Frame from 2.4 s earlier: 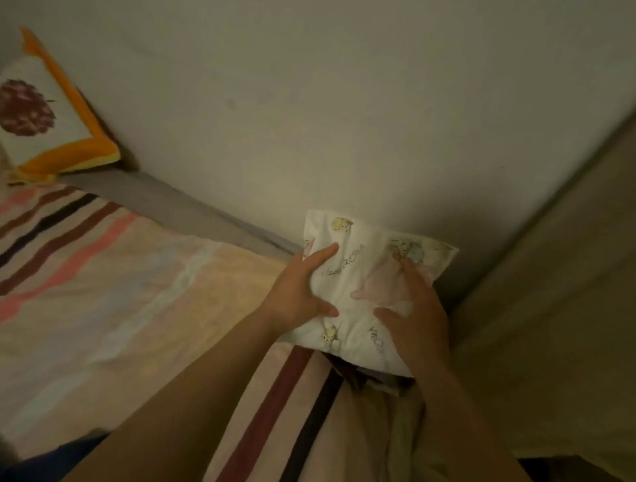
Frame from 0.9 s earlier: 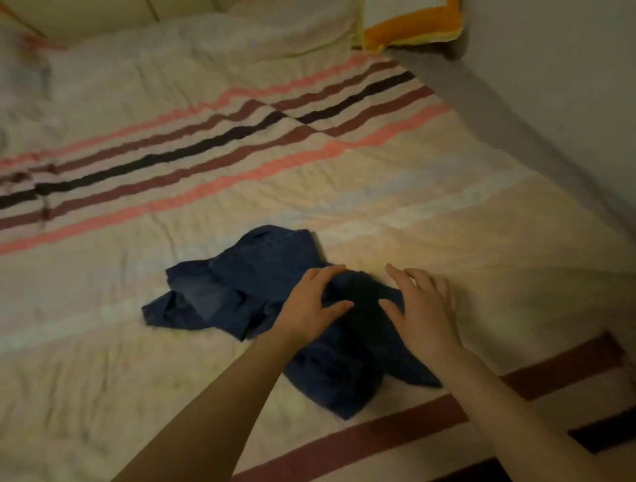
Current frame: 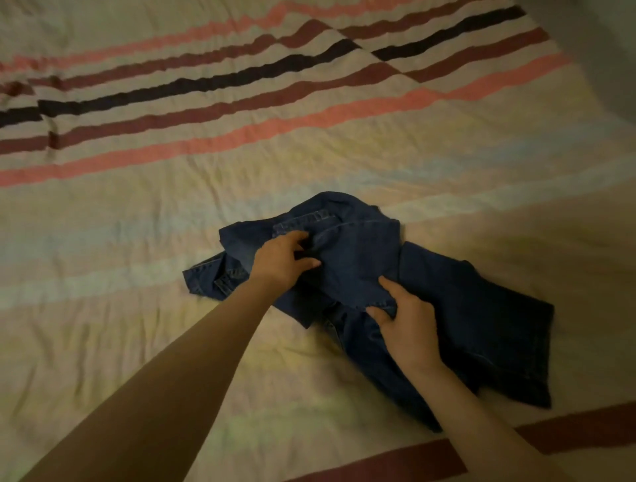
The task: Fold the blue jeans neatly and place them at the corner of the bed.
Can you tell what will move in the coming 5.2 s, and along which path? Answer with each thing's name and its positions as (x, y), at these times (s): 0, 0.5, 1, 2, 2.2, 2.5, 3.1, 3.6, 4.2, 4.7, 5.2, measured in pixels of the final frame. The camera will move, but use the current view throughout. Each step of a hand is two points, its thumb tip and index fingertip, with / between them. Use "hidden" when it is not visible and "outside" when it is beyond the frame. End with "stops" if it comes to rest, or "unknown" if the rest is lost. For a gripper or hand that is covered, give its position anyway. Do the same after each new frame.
blue jeans: (363, 278) (366, 304) (342, 286) (346, 313) (343, 314) (340, 310) (330, 254) (326, 210) (323, 216) (313, 217) (319, 262)
left hand: (317, 258)/(306, 230) (176, 478)/outside outside (249, 241)/(246, 220) (244, 273)/(247, 231) (223, 259)/(222, 246) (195, 157)/(195, 148) (229, 65)/(221, 58) (323, 140)/(307, 109) (426, 240)/(411, 207) (431, 376)/(443, 351)
right hand: (368, 302)/(380, 270) outside outside (341, 236)/(346, 195) (352, 237)/(355, 206) (358, 231)/(356, 210) (373, 147)/(356, 114) (386, 68)/(378, 38) (434, 180)/(452, 162) (454, 260)/(470, 221) (491, 366)/(490, 325)

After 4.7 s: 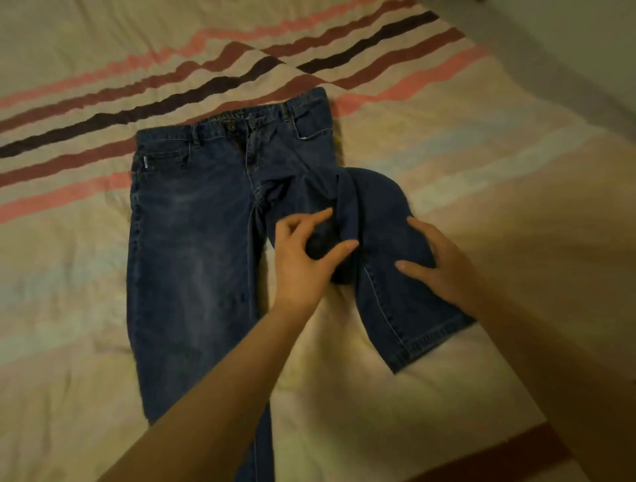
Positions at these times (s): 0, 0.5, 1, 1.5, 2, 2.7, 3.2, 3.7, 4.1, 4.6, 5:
blue jeans: (253, 238) (256, 317) (282, 397) (249, 435) outside outside outside outside (334, 262) stops
left hand: (354, 244)/(333, 210) (381, 406)/(389, 372) outside outside outside outside outside outside outside (173, 342)/(125, 300) (153, 244)/(114, 223)
right hand: (396, 263)/(407, 218) (446, 382)/(436, 332) outside outside outside outside outside outside outside (188, 303)/(178, 251) (160, 205)/(152, 163)

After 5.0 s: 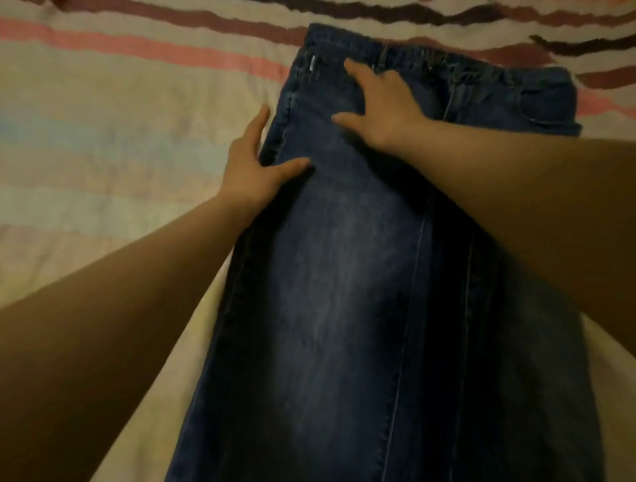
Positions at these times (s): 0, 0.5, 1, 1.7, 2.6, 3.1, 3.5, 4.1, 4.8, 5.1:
blue jeans: (388, 258) (352, 221) (415, 224) (464, 217) (516, 329) (531, 442) (507, 440) outside outside outside
left hand: (309, 162)/(267, 112) (271, 146)/(259, 138) (364, 139)/(346, 110) (585, 195)/(565, 167) (549, 319)/(527, 284) outside outside outside outside outside
right hand: (334, 116)/(350, 57) (279, 78)/(282, 34) (367, 55)/outside (549, 117)/(572, 82) (526, 285)/(559, 232) (549, 422)/(551, 358) (545, 446)/(556, 392) outside outside outside

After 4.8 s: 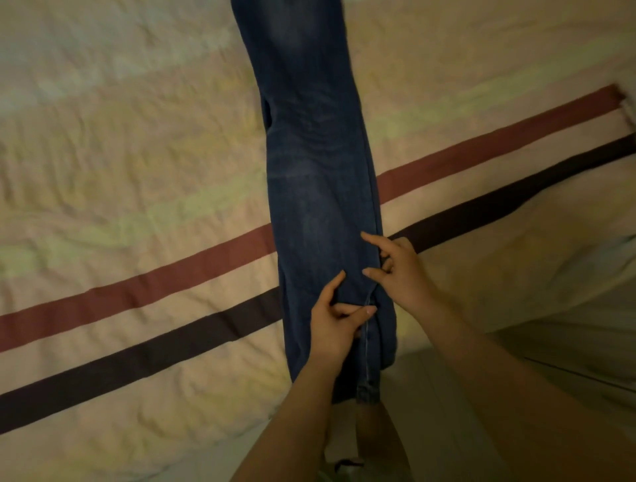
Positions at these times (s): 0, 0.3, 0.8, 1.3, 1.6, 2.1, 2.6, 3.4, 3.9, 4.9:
blue jeans: (320, 179) (320, 176) (321, 184) (314, 140) (306, 73) (306, 66) (307, 84) (308, 101) (301, 41) outside
left hand: (373, 310)/(345, 273) (369, 317)/(339, 269) (335, 361)/(323, 311) (311, 343)/(303, 316) (321, 295)/(306, 242) (307, 152)/(291, 140) (284, 136)/(268, 134) (301, 254)/(305, 208) (292, 212)/(298, 180) outside
right hand: (365, 268)/(363, 230) (369, 284)/(368, 242) (374, 336)/(373, 283) (404, 319)/(390, 303) (374, 295)/(380, 206) (339, 169)/(352, 94) (342, 156)/(355, 91) (366, 237)/(355, 211) (379, 191)/(374, 187) outside

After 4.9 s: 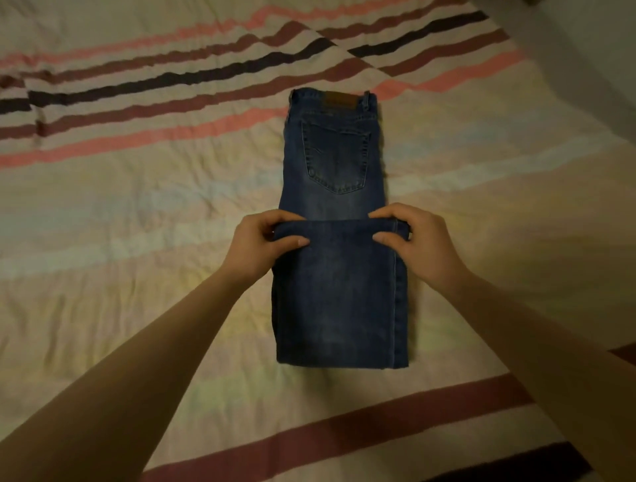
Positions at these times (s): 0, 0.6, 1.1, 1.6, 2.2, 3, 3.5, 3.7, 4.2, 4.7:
blue jeans: (338, 234) (335, 226) (332, 230) (333, 241) (329, 268) (335, 216) (334, 219) (334, 219) (334, 219) (334, 226)
left hand: (306, 239)/(305, 224) (308, 233)/(304, 215) (321, 349)/(320, 307) (306, 349)/(310, 329) (295, 433)/(309, 401) (315, 218)/(320, 208) (316, 198)/(312, 189) (323, 232)/(325, 208) (323, 243)/(320, 213) (312, 320)/(322, 276)
right hand: (376, 234)/(371, 217) (362, 234)/(363, 218) (359, 344)/(361, 315) (370, 337)/(368, 322) (378, 433)/(366, 393) (364, 219)/(364, 215) (369, 204)/(372, 193) (348, 233)/(351, 212) (346, 245)/(354, 220) (350, 313)/(351, 278)

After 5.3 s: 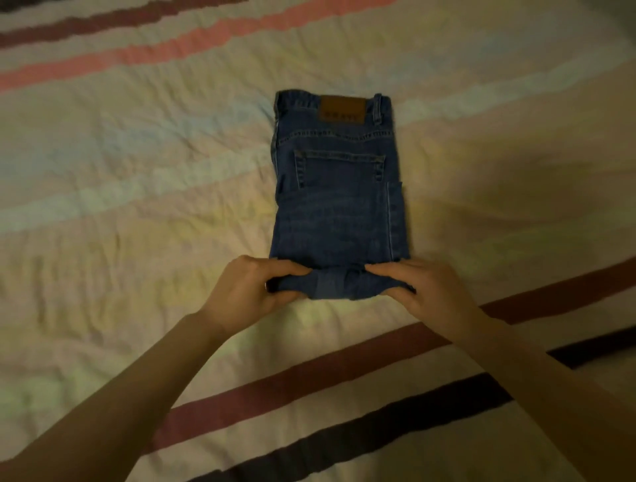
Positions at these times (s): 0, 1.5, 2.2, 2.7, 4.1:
blue jeans: (338, 199) (335, 221) (338, 238) (355, 274) outside
left hand: (302, 293)/(309, 270) (330, 189)/(331, 169) (322, 213)/(307, 182) (342, 272)/(332, 202) outside
right hand: (381, 291)/(369, 266) (348, 186)/(346, 170) (361, 219)/(373, 188) (372, 274)/(406, 220) outside

